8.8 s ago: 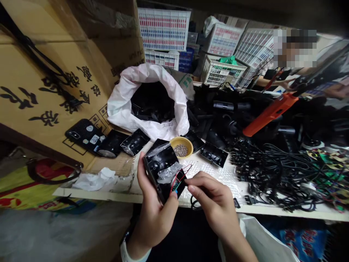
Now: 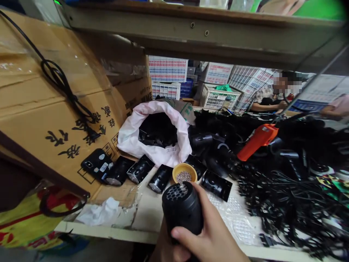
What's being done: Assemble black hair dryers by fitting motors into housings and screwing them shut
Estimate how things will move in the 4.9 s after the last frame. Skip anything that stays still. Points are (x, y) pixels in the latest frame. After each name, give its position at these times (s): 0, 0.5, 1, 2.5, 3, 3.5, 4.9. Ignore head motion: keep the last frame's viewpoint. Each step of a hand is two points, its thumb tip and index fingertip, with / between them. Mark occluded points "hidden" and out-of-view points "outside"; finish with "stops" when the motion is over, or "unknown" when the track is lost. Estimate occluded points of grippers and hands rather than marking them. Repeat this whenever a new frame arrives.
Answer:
black housing half with motor and wires: (171, 215) (189, 228) (193, 235) (196, 235) (186, 203) (178, 198) outside
black slotted housing cover half: (185, 213) (203, 227) (208, 234) (209, 233) (190, 200) (180, 193) outside
right hand: (177, 227)/(189, 185) (195, 244)/(205, 196) (205, 248)/(206, 198) (204, 242)/(212, 203) (212, 207)/(200, 188) (192, 221)/(193, 236) (205, 251)/(202, 232)

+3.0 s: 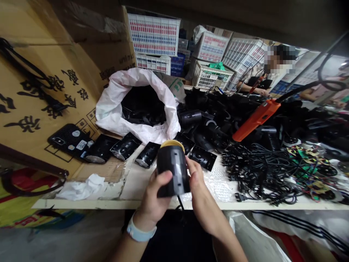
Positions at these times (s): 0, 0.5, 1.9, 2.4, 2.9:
black housing half with motor and wires: (170, 173) (163, 170) (184, 228) (182, 204) (164, 201)
black slotted housing cover half: (173, 170) (165, 166) (193, 229) (186, 202) (168, 197)
left hand: (172, 173)/(177, 164) (157, 158)/(168, 155) (199, 231)/(202, 200) (181, 190)/(183, 193) (166, 183)/(176, 184)
right hand: (195, 174)/(185, 160) (175, 189)/(177, 201) (182, 210)/(183, 196) outside/(175, 231) (168, 211)/(170, 207)

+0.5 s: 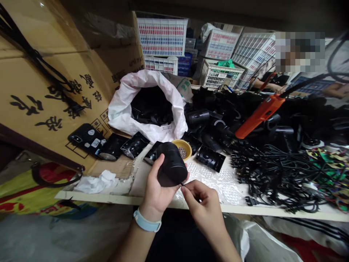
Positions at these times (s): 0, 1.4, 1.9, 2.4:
black housing half with motor and wires: (170, 168) (192, 225) (189, 201) (171, 197)
black slotted housing cover half: (172, 164) (200, 226) (193, 200) (175, 194)
left hand: (164, 156)/(175, 154) (207, 229)/(210, 198) (188, 188)/(190, 191) (173, 180)/(183, 182)
right hand: (182, 187)/(183, 199) (190, 207)/(190, 193) outside/(182, 228) (176, 206)/(177, 204)

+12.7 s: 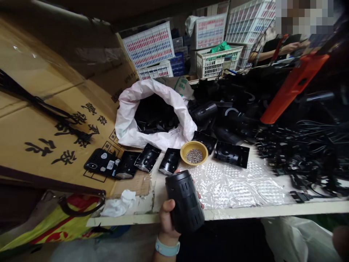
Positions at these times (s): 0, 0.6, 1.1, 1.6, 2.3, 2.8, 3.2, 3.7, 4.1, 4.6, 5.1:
black housing half with motor and wires: (184, 204) (184, 203) (183, 205) (181, 206) (179, 204) (179, 198) (179, 201) (181, 205) (179, 202) (178, 200) (174, 202)
black slotted housing cover half: (185, 202) (184, 200) (183, 203) (181, 204) (179, 202) (179, 197) (180, 200) (181, 203) (180, 200) (178, 198) (174, 200)
left hand: (174, 201)/(184, 173) (173, 199)/(179, 172) (173, 199)/(187, 179) (168, 202)/(181, 173) (164, 207)/(184, 192) (165, 207)/(177, 190) unknown

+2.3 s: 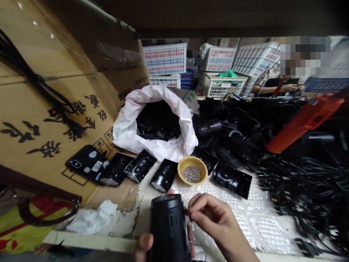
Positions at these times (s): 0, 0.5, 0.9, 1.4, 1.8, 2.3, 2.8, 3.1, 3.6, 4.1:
black housing half with motor and wires: (170, 231) (169, 222) (170, 226) (171, 233) (171, 230) (170, 226) (165, 229) (167, 224) (172, 227) (167, 228)
black slotted housing cover half: (170, 229) (169, 221) (170, 225) (172, 230) (172, 227) (171, 223) (166, 226) (168, 221) (172, 224) (168, 225)
left hand: (151, 232)/(177, 216) (151, 231)/(168, 211) unknown
right hand: (190, 211)/(192, 215) (185, 210)/(188, 212) (185, 197)/(187, 192) (195, 169)/(191, 173) (198, 169)/(198, 171) (191, 233)/(192, 238) (186, 240)/(188, 217) (196, 175)/(193, 178) (195, 170)/(191, 174) (172, 245)/(180, 250)

